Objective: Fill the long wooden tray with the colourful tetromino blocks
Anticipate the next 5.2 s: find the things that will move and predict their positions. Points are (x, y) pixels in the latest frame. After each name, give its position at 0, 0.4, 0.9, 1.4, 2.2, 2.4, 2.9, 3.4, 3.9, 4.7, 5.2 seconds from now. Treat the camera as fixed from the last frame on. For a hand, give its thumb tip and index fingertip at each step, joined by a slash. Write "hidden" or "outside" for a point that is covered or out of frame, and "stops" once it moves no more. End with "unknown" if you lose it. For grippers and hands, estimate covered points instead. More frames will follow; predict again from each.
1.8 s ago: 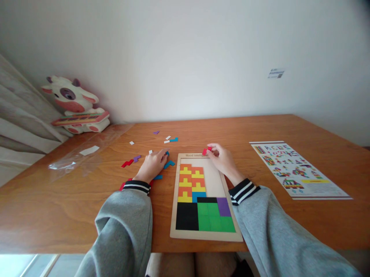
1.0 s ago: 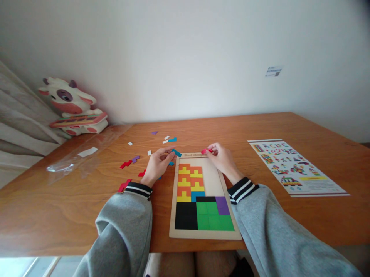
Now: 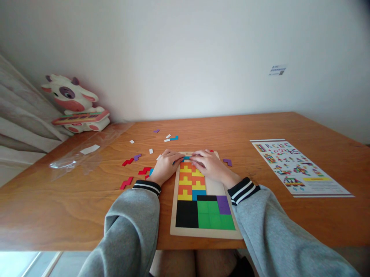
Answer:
blue L-shaped block: (171, 163) (171, 163) (171, 163) (171, 163) (171, 163) (171, 163) (169, 162) (170, 158) (190, 161) stops
left hand: (182, 159)/(186, 157) (179, 164)/(186, 162) (172, 157)/(178, 154) (172, 158)/(174, 156) (169, 160)/(168, 156) (164, 158)/(165, 157) (167, 165)/(168, 161) (170, 159)/(172, 158) (187, 162)/(190, 161) (182, 164)/(188, 164) (181, 164)/(186, 166)
right hand: (193, 162)/(188, 161) (202, 154)/(198, 153) (205, 154)/(203, 152) (209, 152)/(209, 149) (220, 152)/(221, 154) (221, 149)/(223, 153) (220, 146)/(222, 151) (216, 146)/(217, 147) (192, 158)/(191, 156) (192, 157)/(190, 156) (196, 158)/(192, 158)

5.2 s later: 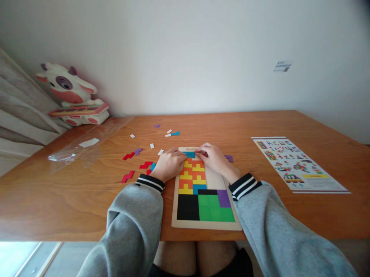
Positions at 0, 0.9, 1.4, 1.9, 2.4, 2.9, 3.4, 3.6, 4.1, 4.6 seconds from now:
red Z-shaped block: (208, 147) (208, 147) (206, 147) (201, 151) (196, 158) stops
left hand: (183, 159)/(187, 161) (181, 159)/(188, 156) (182, 160)/(189, 157) (186, 166)/(198, 165) (186, 165)/(196, 165) (186, 165)/(195, 165) (186, 165)/(195, 164) (185, 165)/(194, 164) (163, 151)/(162, 151) (160, 171)/(160, 167)
right hand: (198, 154)/(193, 153) (212, 148)/(211, 144) (210, 147)/(208, 148) (204, 148)/(199, 148) (198, 154)/(194, 154) (200, 152)/(195, 151) (214, 141)/(211, 139) (222, 143)/(221, 145) stops

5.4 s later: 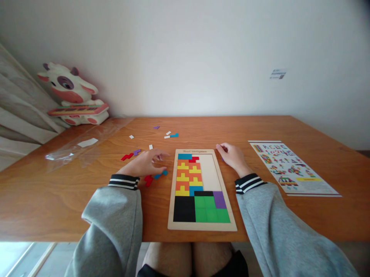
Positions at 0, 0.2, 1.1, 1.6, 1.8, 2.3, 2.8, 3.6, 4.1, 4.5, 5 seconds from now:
blue L-shaped block: (160, 175) (162, 173) (165, 166) (165, 166) (164, 167) (183, 158) (202, 151) (195, 155) stops
left hand: (165, 169)/(167, 158) (162, 174)/(160, 164) (166, 171)/(164, 165) (167, 170)/(165, 164) (166, 171)/(165, 163) (184, 162)/(182, 159) (193, 159)/(193, 158) (194, 162)/(195, 163) stops
right hand: (217, 146)/(217, 150) (217, 146)/(217, 150) (216, 146)/(216, 150) (214, 147)/(214, 149) (215, 147)/(214, 149) (199, 153)/(197, 153) (203, 149)/(203, 149) (200, 156)/(198, 155) stops

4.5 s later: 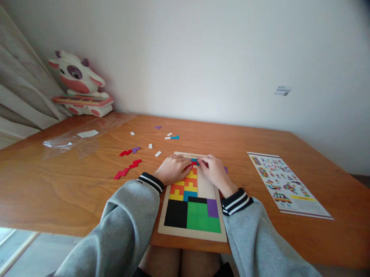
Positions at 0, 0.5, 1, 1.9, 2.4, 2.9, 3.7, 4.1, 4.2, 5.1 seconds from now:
red Z-shaped block: (121, 173) (121, 173) (121, 173) (121, 173) (121, 173) (121, 173) (121, 173) (121, 173) (121, 173) (138, 179)
red Z-shaped block: (135, 164) (135, 164) (135, 164) (148, 158) (153, 156) (157, 161) stops
red Z-shaped block: (126, 152) (126, 152) (126, 152) (122, 154) (138, 160) (152, 166) stops
purple L-shaped block: (136, 149) (136, 149) (136, 149) (136, 150) (136, 150) hidden hidden hidden hidden (151, 157)
purple L-shaped block: (158, 127) (158, 127) (158, 127) (158, 127) (158, 127) (158, 127) (164, 129) (162, 134) (161, 135) (152, 148)
blue L-shaped block: (175, 138) (175, 138) (175, 138) (175, 138) (175, 138) (175, 138) (175, 137) (162, 148) (161, 151) (160, 152)
left hand: (191, 167)/(192, 167) (191, 168)/(192, 168) (165, 156)/(166, 152) (154, 150)/(140, 147) (159, 152)/(145, 155) (144, 135)/(142, 132) (176, 137)/(177, 132) (165, 147)/(169, 145) (160, 149)/(165, 149) (146, 180)/(150, 174)
right hand: (199, 160)/(196, 160) (199, 162)/(197, 161) (204, 155)/(202, 156) (205, 154)/(203, 155) (204, 154)/(203, 155) (205, 153)/(204, 155) (204, 151)/(203, 153) (203, 151)/(203, 153) (203, 151)/(203, 154) (223, 170)/(219, 166)

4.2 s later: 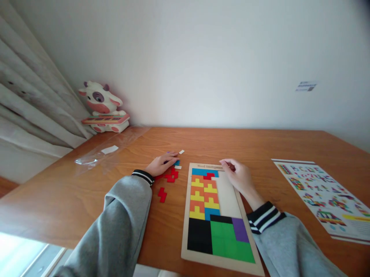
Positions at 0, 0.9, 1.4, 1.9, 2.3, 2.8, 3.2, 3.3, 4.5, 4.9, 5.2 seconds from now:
red Z-shaped block: (169, 178) (158, 192) (160, 193) (163, 194) (185, 183) (201, 178) (212, 183) (211, 185) (220, 182) stops
purple L-shaped block: (175, 146) (168, 160) stops
left hand: (176, 161)/(180, 160) (165, 196)/(168, 188) (165, 199)/(167, 190) (168, 199)/(169, 194) (193, 189)/(192, 183) (205, 179)/(205, 178) (214, 187)/(218, 181) (216, 188)/(221, 181) (211, 187)/(218, 184) (190, 169)/(190, 167) (181, 173)/(171, 174)
right hand: (222, 162)/(221, 164) (246, 183)/(241, 177) (249, 180)/(243, 174) (250, 179)/(245, 173) (244, 176)/(239, 174) (220, 188)/(216, 180) (218, 182)/(215, 176) (217, 183)/(214, 175) (226, 174)/(222, 172) (233, 170)/(230, 169) (236, 169)/(232, 169)

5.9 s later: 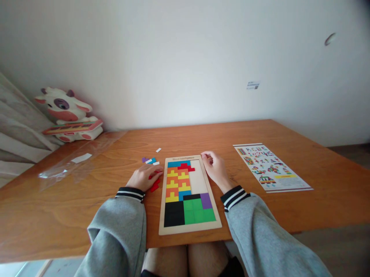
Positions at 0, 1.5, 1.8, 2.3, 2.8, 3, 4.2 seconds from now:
red Z-shaped block: (154, 174) (195, 159) (193, 163) (192, 166) stops
left hand: (161, 172)/(162, 170) (190, 176)/(191, 168) (190, 180)/(193, 173) (190, 180)/(193, 174) (190, 180)/(193, 174) (190, 179)/(192, 174) (161, 171)/(157, 172)
right hand: (203, 155)/(202, 156) (195, 160)/(195, 156) (195, 164)/(194, 162) (194, 166)/(192, 163) (194, 165)/(192, 165) (198, 160)/(194, 161) (206, 154)/(204, 154)

